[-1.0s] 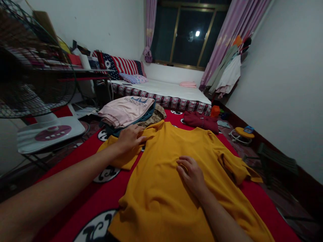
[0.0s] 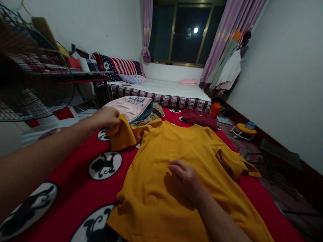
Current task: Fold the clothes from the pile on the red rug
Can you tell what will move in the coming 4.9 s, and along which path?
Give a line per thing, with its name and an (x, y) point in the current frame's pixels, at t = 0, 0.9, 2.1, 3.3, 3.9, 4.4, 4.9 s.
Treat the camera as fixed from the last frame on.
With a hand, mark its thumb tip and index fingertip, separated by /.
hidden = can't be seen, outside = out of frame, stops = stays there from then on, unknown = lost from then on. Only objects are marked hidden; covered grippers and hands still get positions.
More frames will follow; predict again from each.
mustard yellow long-sleeved top: (169, 175) (181, 181) (195, 175) (197, 165) (196, 174) (199, 175) (199, 176)
left hand: (125, 119)/(120, 120) (136, 196)/(126, 192) (187, 160)/(183, 148) (185, 159)/(185, 156) (173, 148)/(173, 146) (171, 149)/(172, 146) (170, 147)/(169, 147)
right hand: (173, 171)/(166, 169) (177, 158)/(172, 154) (202, 146)/(203, 140) (176, 126)/(178, 118) (177, 129)/(174, 124) (176, 220)/(171, 207) (171, 215)/(165, 221)

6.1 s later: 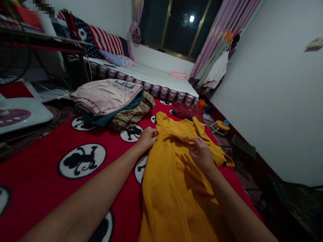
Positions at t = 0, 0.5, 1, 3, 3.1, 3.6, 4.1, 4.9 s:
left hand: (156, 138)/(159, 134) (161, 139)/(162, 135) (160, 141)/(161, 135) (167, 148)/(173, 147) (166, 148)/(172, 148) (162, 145)/(168, 149) (165, 146)/(171, 146) (162, 145)/(164, 150)
right hand: (189, 150)/(185, 142) (191, 139)/(187, 132) (176, 176)/(167, 176) (234, 119)/(225, 115) (229, 125)/(222, 122) (204, 147)/(205, 143) (210, 139)/(210, 139) unknown

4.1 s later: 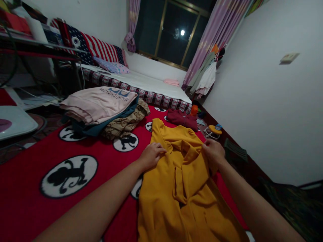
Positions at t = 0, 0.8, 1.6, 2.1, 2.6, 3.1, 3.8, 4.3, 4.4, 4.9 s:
mustard yellow long-sleeved top: (181, 176) (175, 170) (173, 172) (178, 179) (183, 182) (180, 180) (183, 183) (180, 181) (181, 180) (181, 172)
left hand: (160, 154)/(166, 153) (157, 154)/(159, 158) (153, 146)/(158, 143) (152, 144)/(156, 142) (161, 151)/(161, 146) (169, 162)/(170, 150) (170, 162)/(170, 151) (159, 142)/(161, 141) (153, 137)/(154, 136) (162, 136)/(163, 134)

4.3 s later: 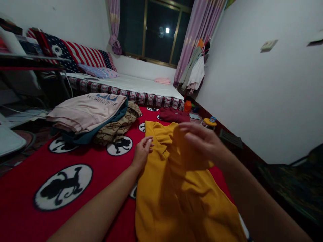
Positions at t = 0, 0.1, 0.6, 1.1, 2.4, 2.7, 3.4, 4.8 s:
mustard yellow long-sleeved top: (174, 175) (174, 174) (176, 166) (176, 165) (175, 176) (173, 179) (173, 182) (174, 177)
left hand: (152, 141)/(154, 139) (146, 137)/(147, 136) (155, 134)/(156, 133) (175, 127)/(171, 126) (141, 163)/(154, 161) (144, 176)/(155, 168) (150, 178)/(153, 176) (154, 204)/(160, 193)
right hand: (189, 138)/(184, 131) (166, 173)/(159, 161) (151, 178)/(150, 178) (152, 184)/(149, 183) (170, 168)/(171, 165) (181, 190)/(178, 189) (176, 152)/(177, 156) (176, 183)/(172, 174)

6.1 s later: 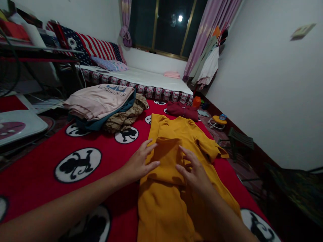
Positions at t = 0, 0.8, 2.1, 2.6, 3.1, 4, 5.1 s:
mustard yellow long-sleeved top: (177, 171) (177, 167) (176, 165) (173, 165) (169, 165) (167, 153) hidden
left hand: (159, 164)/(160, 147) (160, 194)/(158, 196) (157, 137)/(154, 127) (159, 168)/(159, 153) (154, 150)/(157, 140) (134, 190)/(137, 194) (161, 158)/(162, 150)
right hand: (177, 167)/(178, 149) (169, 158)/(167, 151) (160, 153)/(157, 149) unknown

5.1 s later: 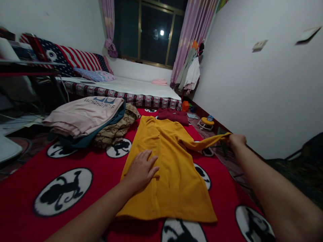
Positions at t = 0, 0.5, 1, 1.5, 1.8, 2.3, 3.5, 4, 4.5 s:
mustard yellow long-sleeved top: hidden (165, 166) (163, 166) (158, 166) (158, 165) (154, 161) (153, 159) stops
left hand: (157, 168)/(157, 159) (156, 168)/(159, 164) (157, 167)/(161, 167) (145, 131)/(146, 123) (147, 127)/(146, 124) (149, 99)/(148, 99) (167, 159)/(169, 152) stops

